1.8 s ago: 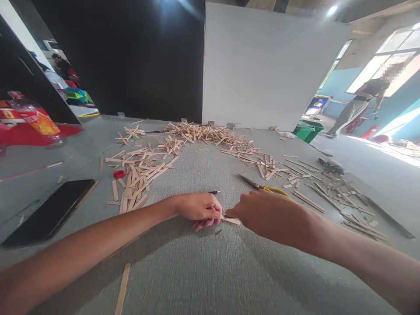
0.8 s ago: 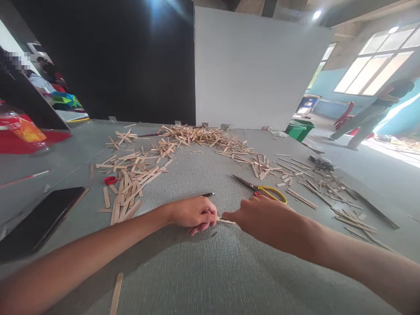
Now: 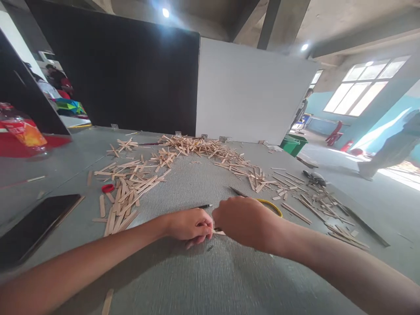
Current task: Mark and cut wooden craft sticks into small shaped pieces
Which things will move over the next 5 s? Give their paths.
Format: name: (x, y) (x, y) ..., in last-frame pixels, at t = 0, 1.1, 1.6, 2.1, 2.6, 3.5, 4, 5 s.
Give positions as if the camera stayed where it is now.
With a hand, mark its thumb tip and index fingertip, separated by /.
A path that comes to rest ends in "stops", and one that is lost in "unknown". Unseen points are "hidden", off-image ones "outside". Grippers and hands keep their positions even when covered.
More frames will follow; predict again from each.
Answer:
wooden craft stick: (218, 232) (222, 234) (219, 233) (218, 229) (227, 208) (221, 201) (218, 207) (214, 211)
yellow and black utility knife: hidden hidden hidden hidden (238, 220) (245, 224) (243, 231) (237, 232)
left hand: (217, 238)/(210, 243) (218, 238)/(211, 243) (219, 239)/(212, 243) (219, 235)/(211, 242) (220, 212)/(219, 217) (225, 214)/(221, 194) (225, 224)/(222, 199) (220, 225)/(218, 203)

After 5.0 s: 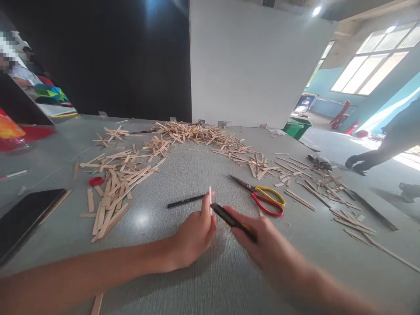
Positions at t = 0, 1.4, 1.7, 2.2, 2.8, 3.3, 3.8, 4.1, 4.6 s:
wooden craft stick: (211, 200) (216, 199) (216, 197) (216, 213) (223, 220) stops
yellow and black utility knife: (235, 223) (238, 224) (240, 214) (245, 217) (252, 221) (252, 224) (252, 222) (255, 222) (257, 222)
left hand: (217, 215)/(215, 192) (221, 213)/(220, 191) (223, 203)/(222, 189) (227, 212)/(215, 205) (230, 217)/(219, 210) (231, 224)/(218, 215) (232, 223)/(218, 213) (236, 226)/(221, 215) (239, 227)/(222, 216)
right hand: (237, 224)/(223, 207) (234, 225)/(224, 205) (235, 217)/(226, 200) (244, 220)/(226, 210) (251, 220)/(232, 213) (253, 227)/(232, 219) (254, 225)/(232, 217) (258, 226)/(236, 219) (260, 226)/(237, 218)

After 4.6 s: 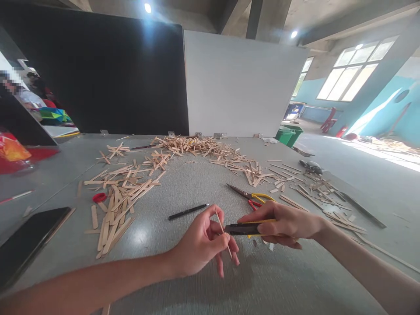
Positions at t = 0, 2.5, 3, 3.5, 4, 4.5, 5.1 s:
wooden craft stick: (223, 233) (216, 259) (223, 266) (231, 275) (235, 254) (208, 184) (212, 161)
yellow and black utility knife: (253, 228) (283, 197) (286, 196) (292, 206) stops
scissors with red and yellow handles: (252, 197) (252, 197) (252, 197) (252, 198) (254, 206) (235, 247) (227, 227)
right hand: (256, 232)/(236, 226) (278, 200)/(274, 195) (287, 193)/(281, 189) (267, 208)/(259, 210) (238, 214)/(245, 222) (235, 264)/(225, 264) (222, 245)/(208, 243)

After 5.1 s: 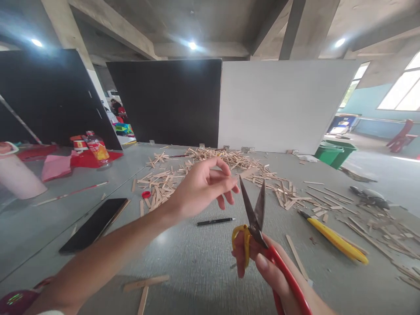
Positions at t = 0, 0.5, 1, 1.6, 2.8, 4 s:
wooden craft stick: (244, 174) (249, 185) (243, 176) (243, 172) (258, 200) (258, 202)
scissors with red and yellow handles: (260, 242) (264, 239) (264, 239) (263, 237) (262, 236) (266, 236)
left hand: (240, 180)/(232, 179) (248, 191)/(244, 194) (245, 183)/(238, 187) (242, 175)/(238, 182) (262, 202)/(251, 212) (253, 210)/(249, 222)
right hand: (256, 257)/(238, 253) (255, 251)/(244, 255) (253, 249)/(249, 255) (255, 244)/(254, 255) (250, 242)/(247, 251) (264, 262)/(249, 248)

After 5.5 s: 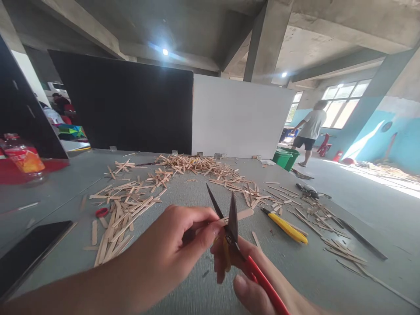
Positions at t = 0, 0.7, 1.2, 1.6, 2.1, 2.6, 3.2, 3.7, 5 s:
left hand: (227, 228)/(237, 252) (231, 237)/(232, 269) (229, 229)/(228, 264) (226, 230)/(228, 248) (229, 225)/(230, 255) (231, 221)/(236, 255) (231, 226)/(248, 258) (231, 228)/(245, 265) (231, 231)/(231, 264)
right hand: (234, 286)/(218, 267) (226, 253)/(225, 274) (228, 254)/(229, 274) (221, 252)/(233, 277) (231, 268)/(222, 274) (243, 277)/(222, 271) (240, 289)/(208, 251) (241, 291)/(207, 244) (233, 259)/(232, 280)

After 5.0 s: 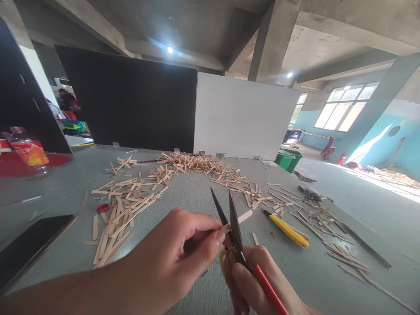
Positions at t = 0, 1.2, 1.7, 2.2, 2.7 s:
wooden craft stick: (237, 221) (236, 213) (217, 182) (237, 236) (239, 242)
scissors with red and yellow handles: (240, 255) (240, 249) (252, 236) (274, 232) (270, 237)
left hand: (233, 233)/(232, 266) (226, 221)/(225, 255) (203, 197)/(200, 217) (226, 248)/(218, 270) (224, 240)/(213, 276)
right hand: (234, 261)/(232, 282) (244, 271)/(231, 287) (250, 244)/(229, 258) (243, 231)/(243, 255) (242, 231)/(239, 254)

